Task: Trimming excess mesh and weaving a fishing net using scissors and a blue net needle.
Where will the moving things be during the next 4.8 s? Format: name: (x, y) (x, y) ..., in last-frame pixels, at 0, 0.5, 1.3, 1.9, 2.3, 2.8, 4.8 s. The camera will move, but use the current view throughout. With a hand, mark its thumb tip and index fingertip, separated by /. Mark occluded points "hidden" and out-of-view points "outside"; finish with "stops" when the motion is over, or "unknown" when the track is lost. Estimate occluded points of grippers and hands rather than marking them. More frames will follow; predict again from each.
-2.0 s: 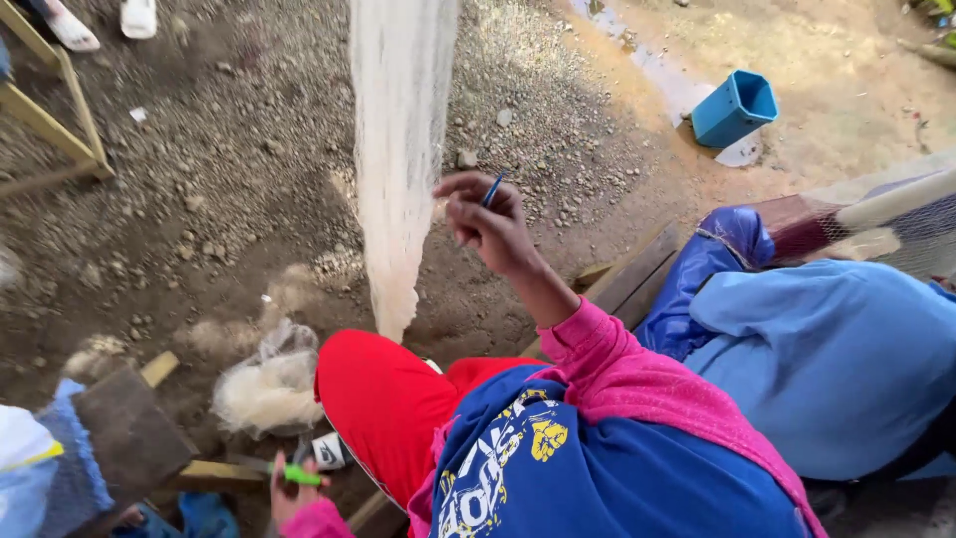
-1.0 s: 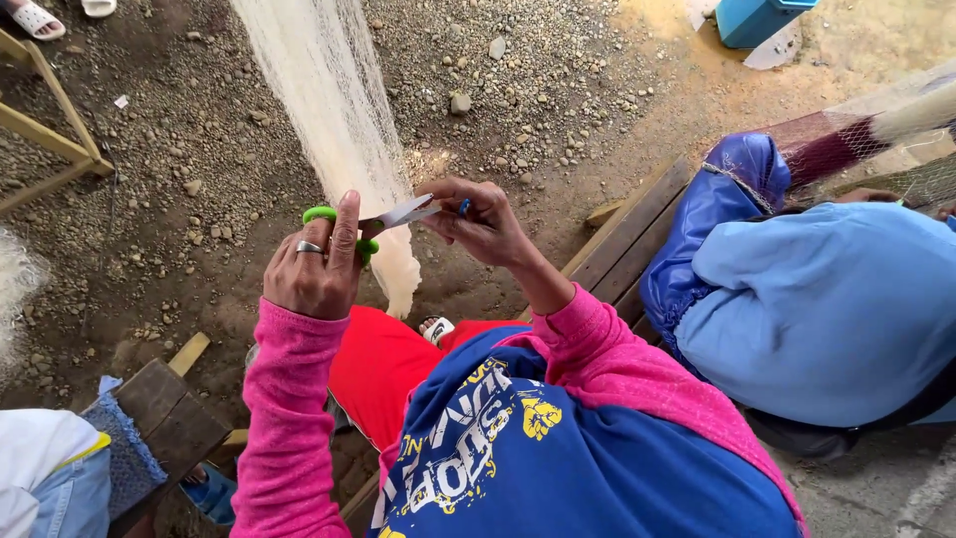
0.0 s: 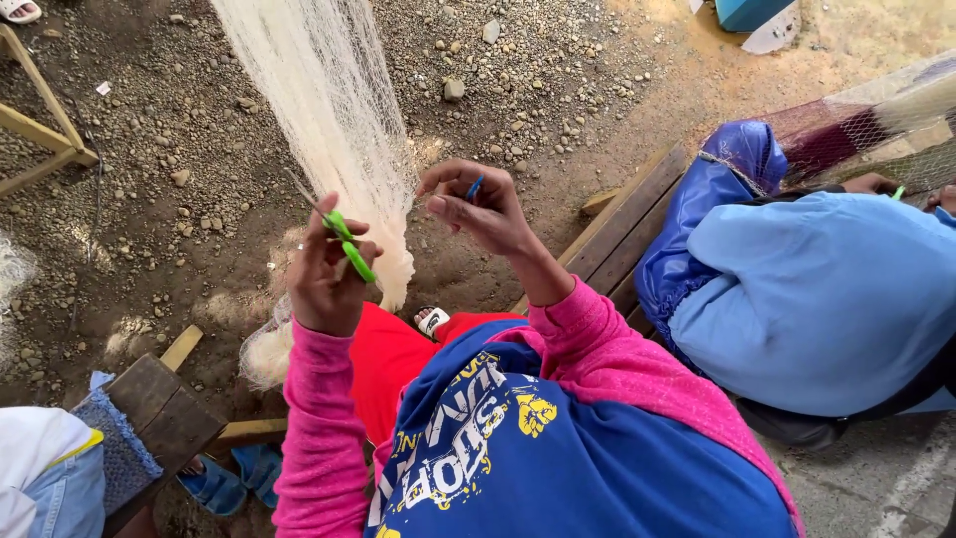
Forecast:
green-handled scissors: (335, 226) (390, 246) (416, 253) (428, 237) (433, 238) (382, 242) (11, 257)
blue net needle: (472, 190) (475, 168) (489, 154) (498, 158) (503, 162) (549, 129) outside
white fishing net: (329, 120) (338, 115) (330, 101) (327, 89) (328, 82) (373, 93) (260, 148)
left hand: (374, 242)/(338, 198) (418, 273)/(399, 220) (423, 296)/(436, 246) (437, 280)/(456, 228) (441, 276)/(463, 231) (424, 268)/(405, 225) (7, 236)/(22, 235)
right hand: (428, 203)/(421, 190) (429, 183)/(432, 174) (463, 192)/(433, 179) (472, 197)/(445, 182) (479, 199)/(450, 186) (500, 150)/(500, 141) outside

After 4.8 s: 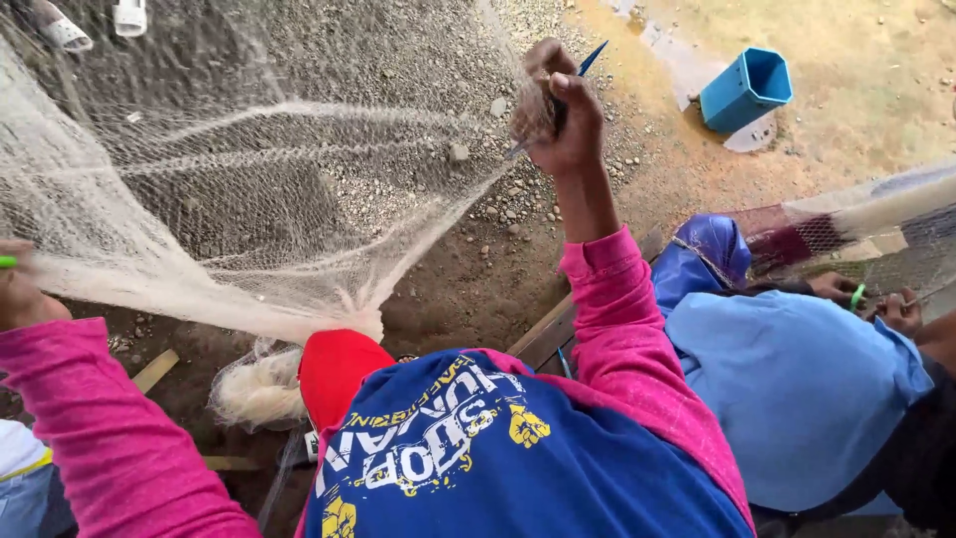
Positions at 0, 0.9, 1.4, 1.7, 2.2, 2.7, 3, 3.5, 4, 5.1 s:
green-handled scissors: (6, 262) outside outside (5, 243) (21, 234) (53, 217) (66, 227) (123, 240) (124, 304) (252, 296)
blue net needle: (565, 93) outside outside outside (568, 38) (484, 98) (456, 142) (454, 181) (462, 201) (455, 240)
white fishing net: (261, 187) (236, 167) (234, 175) (236, 173) (267, 184) (265, 193) (265, 201) (292, 225) (292, 257) (343, 259)
left hand: (8, 241)/(23, 242) outside unknown
right hand: (553, 80)/(539, 78) outside outside outside (520, 57)/(550, 63) (457, 116)/(454, 88) (429, 163)/(432, 167) (427, 195)/(424, 197) (431, 218)/(439, 225) (427, 243)/(421, 251)

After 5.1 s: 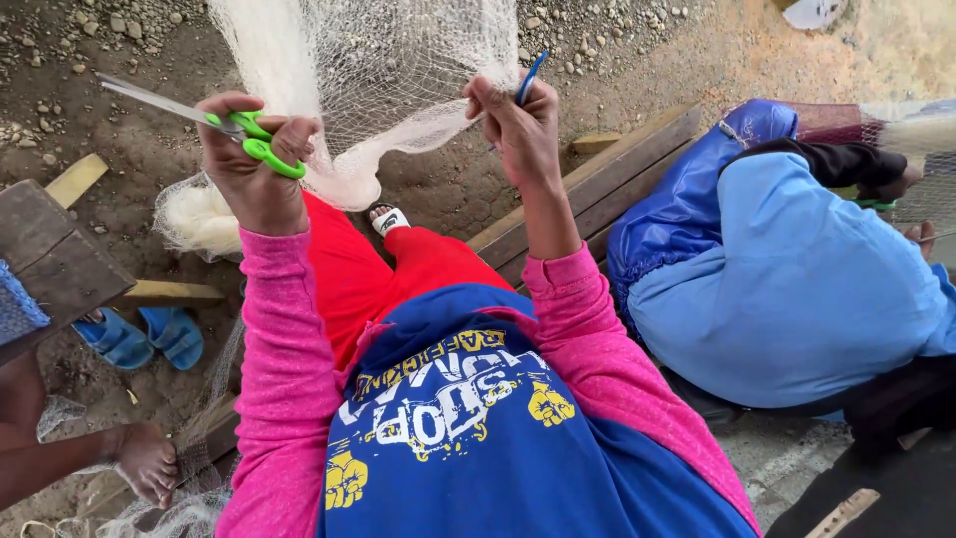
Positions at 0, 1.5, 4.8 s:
green-handled scissors: (221, 124) (125, 20) hidden
blue net needle: (521, 90) (614, 101) (535, 174)
white fishing net: (358, 90) (392, 60) (342, 129)
left hand: (305, 113)/(259, 112) outside unknown
right hand: (482, 87)/(469, 97) (582, 91)/(590, 77) (520, 163)/(517, 171)

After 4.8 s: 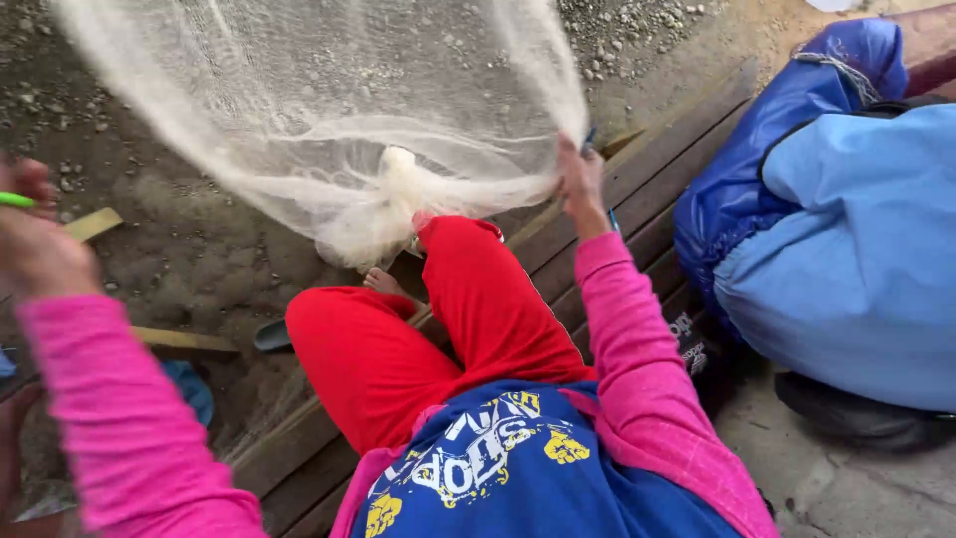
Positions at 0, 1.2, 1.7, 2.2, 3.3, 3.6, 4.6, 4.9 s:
green-handled scissors: hidden hidden hidden hidden (182, 385) (173, 376) (248, 308) (439, 249)
blue net needle: (584, 146) (742, 39) (680, 81) (634, 151) (640, 190) (612, 183) (568, 220) (513, 264)
white fishing net: (351, 120) (319, 154) (324, 224) (337, 219) (371, 208) (365, 199) (392, 170) (403, 169)
right hand: (564, 134)/(561, 148) outside (641, 66)/(643, 75) (609, 137)/(622, 146) (622, 167)/(632, 184) (590, 169)/(600, 179) (543, 219)/(551, 223) (491, 265)/(493, 259)

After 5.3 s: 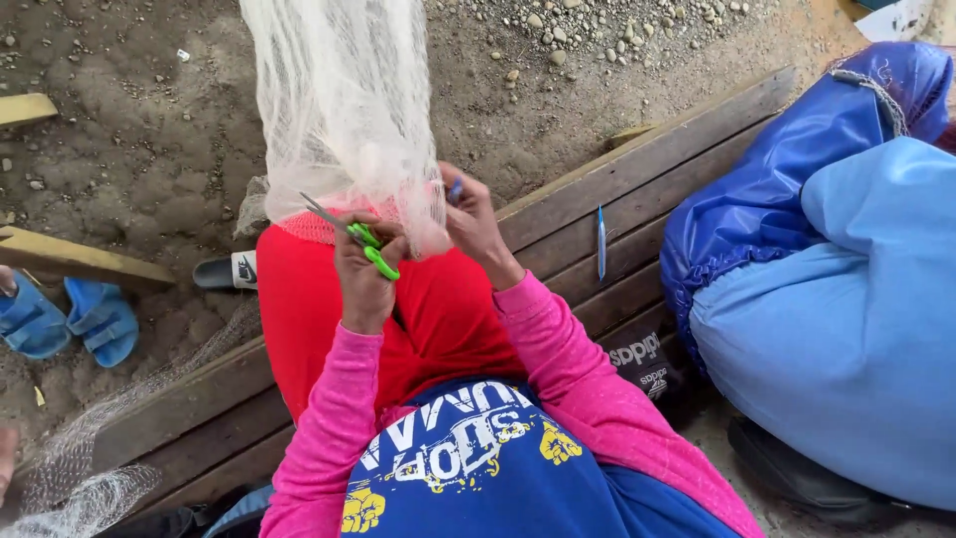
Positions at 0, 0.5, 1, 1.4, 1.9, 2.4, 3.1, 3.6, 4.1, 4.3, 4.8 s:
green-handled scissors: (356, 235) (302, 229) (22, 289) (3, 309) (22, 287) (11, 291) (77, 347) outside outside outside outside
blue net needle: (454, 191) (439, 158) (576, 106) (588, 98) (611, 118) (599, 138) (501, 159) (489, 132) (552, 150) (579, 160) (630, 126)
white fishing net: (347, 105) (320, 113) (299, 120) (288, 129) (308, 126) (296, 110) (274, 100) (184, 120) (136, 141) (169, 125) (223, 124)
left hand: (405, 234)/(368, 217) (351, 228)/(308, 214) (71, 255)/(20, 247) outside/(1, 290) (78, 247)/(11, 265) (87, 262)/(18, 274) (170, 332)/(104, 308) (46, 313)/outside outside outside outside
right hand: (421, 192)/(419, 181) (397, 176)/(406, 170) (539, 95)/(547, 103) (550, 89)/(564, 94) (582, 99)/(602, 111) (557, 132)/(580, 138) (490, 162)/(490, 145) (461, 143)/(459, 146) (500, 153)/(523, 164) (541, 150)/(549, 156) (594, 102)/(607, 112)

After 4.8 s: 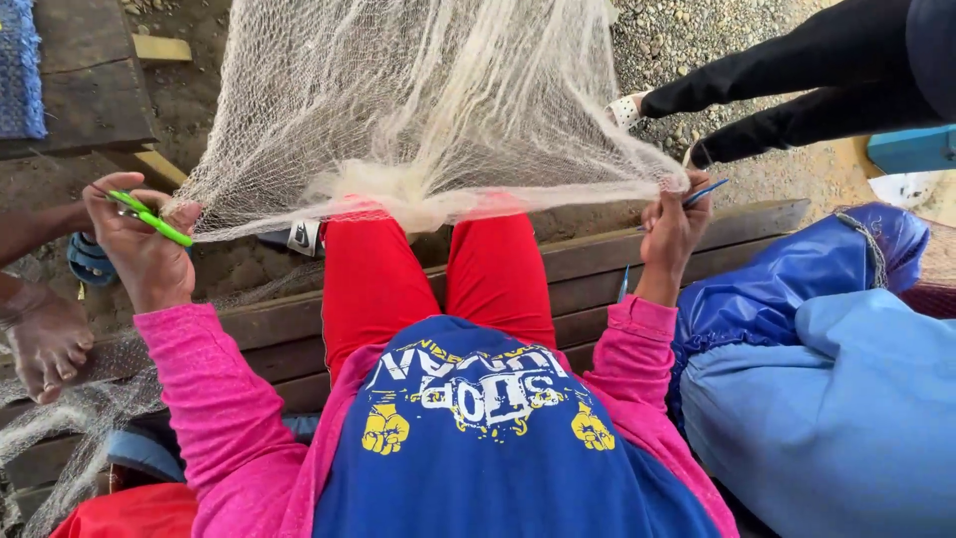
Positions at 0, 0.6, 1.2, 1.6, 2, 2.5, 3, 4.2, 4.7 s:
green-handled scissors: (140, 212) (197, 232) (174, 270) (24, 157) (74, 172) (154, 193) (47, 201) (83, 144) (85, 131)
blue net needle: (689, 200) (688, 216) (662, 224) (662, 226) (668, 201) (684, 199) (683, 206) (679, 219) (635, 223)
white fishing net: (418, 117) (453, 131) (441, 154) (386, 128) (411, 110) (437, 133) (405, 118) (420, 109) (407, 104)
left hand: (202, 201)/(134, 185) (243, 247)/(220, 210) (217, 283)/(195, 242) (66, 166)/(45, 149) (130, 177)/(95, 163) (186, 208)/(159, 188) (53, 178)/(51, 180) (99, 159)/(82, 133) (94, 152)/(78, 124)
right hand: (667, 176)/(674, 186) (668, 194)/(678, 208) (656, 204)/(647, 220) (650, 202)/(648, 222) (650, 181)/(645, 203) (675, 183)/(662, 201) (665, 188)/(663, 202) (665, 203)/(659, 214) (616, 210)/(615, 218)

